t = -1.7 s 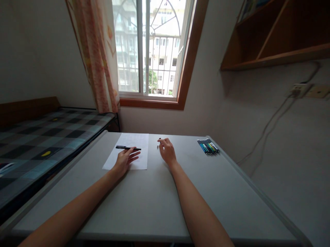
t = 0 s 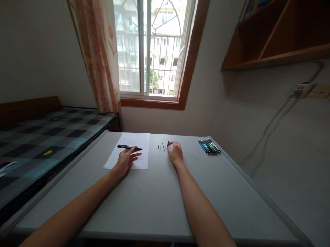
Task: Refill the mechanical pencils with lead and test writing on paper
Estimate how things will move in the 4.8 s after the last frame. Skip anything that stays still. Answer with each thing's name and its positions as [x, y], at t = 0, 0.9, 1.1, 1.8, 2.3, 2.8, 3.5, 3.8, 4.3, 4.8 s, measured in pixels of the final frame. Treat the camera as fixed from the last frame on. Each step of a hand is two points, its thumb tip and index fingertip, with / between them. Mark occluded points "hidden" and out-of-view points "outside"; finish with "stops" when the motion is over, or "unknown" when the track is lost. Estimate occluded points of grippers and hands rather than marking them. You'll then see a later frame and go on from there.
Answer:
black mechanical pencil: [130, 148] [132, 147] [132, 146] [133, 144] [139, 146] [143, 148] [141, 145] [143, 146] [145, 149] [150, 145]
left hand: [136, 148]/[137, 147] [137, 148]/[139, 148] [137, 147]/[138, 147] [140, 149]/[140, 147] [142, 152]/[141, 149] [143, 154]/[143, 151] [142, 151]/[143, 150] [144, 153]/[144, 154] [145, 155]/[146, 154] [143, 153]/[143, 150]
right hand: [170, 146]/[168, 145] [144, 153]/[144, 154] [144, 155]/[142, 154] [141, 159]/[138, 155] [142, 157]/[142, 158] [145, 150]/[145, 154] [143, 157]/[144, 158] [145, 150]/[144, 153] [150, 145]/[149, 147] [158, 139]/[155, 141]

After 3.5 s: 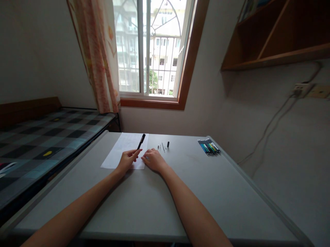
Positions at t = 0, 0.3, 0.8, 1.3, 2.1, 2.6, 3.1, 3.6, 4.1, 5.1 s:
black mechanical pencil: [140, 145] [142, 147] [144, 149] [149, 145] [150, 145] [150, 145] [147, 148] [148, 146] stops
right hand: [142, 158]/[143, 159] [144, 151]/[144, 153] [150, 145]/[148, 148] [157, 140]/[154, 142] [153, 141]/[152, 145] [154, 141]/[152, 144] [147, 146]/[144, 145] [147, 146]/[145, 144] [145, 148]/[145, 144] [151, 143]/[152, 144]

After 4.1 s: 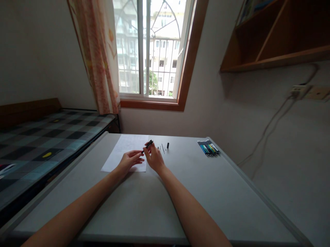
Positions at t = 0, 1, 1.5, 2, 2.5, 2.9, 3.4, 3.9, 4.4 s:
right hand: [145, 149]/[144, 145] [150, 145]/[151, 145] [151, 144]/[152, 146] [150, 145]/[150, 147] stops

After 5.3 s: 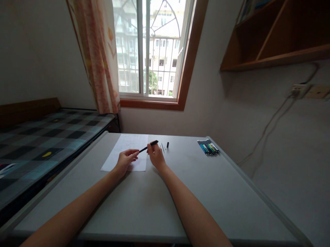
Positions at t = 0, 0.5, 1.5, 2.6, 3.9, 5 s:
black mechanical pencil: [147, 147] [148, 147] [149, 145] [137, 149] stops
left hand: [139, 153]/[139, 151] [140, 153]/[139, 151] [143, 156]/[143, 155] [133, 147]/[132, 147] stops
right hand: [148, 145]/[148, 147] [149, 145]/[148, 147] [148, 143]/[148, 144] [142, 152]/[141, 154] [144, 149]/[143, 155] [143, 149]/[143, 156]

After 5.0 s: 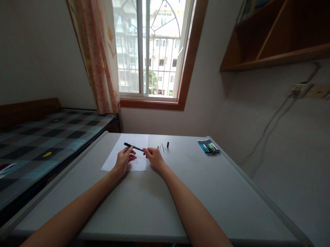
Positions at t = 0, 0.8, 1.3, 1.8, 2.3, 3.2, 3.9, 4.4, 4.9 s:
black mechanical pencil: [135, 148] [135, 147] [144, 150] stops
left hand: [134, 148]/[134, 149] [133, 147]/[134, 147] [138, 150]/[138, 148] stops
right hand: [143, 149]/[143, 156] [143, 149]/[145, 153] [156, 153]/[153, 152] [158, 151]/[154, 149] [158, 149]/[157, 147] stops

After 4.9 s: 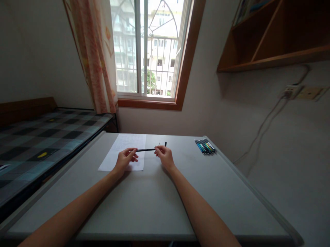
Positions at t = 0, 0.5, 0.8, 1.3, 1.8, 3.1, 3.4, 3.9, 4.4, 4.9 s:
black mechanical pencil: [144, 150] [144, 149] [144, 149] [142, 151] [141, 153] [139, 152] [139, 152] [141, 154] [163, 138] [172, 146]
right hand: [156, 148]/[154, 149] [157, 147]/[156, 145] [157, 147]/[156, 146] [154, 150]/[154, 153] [152, 153]/[153, 156] [148, 157]/[147, 153] [149, 156]/[146, 152] [149, 158]/[147, 158] [167, 145]/[166, 144] [175, 151]/[175, 152]

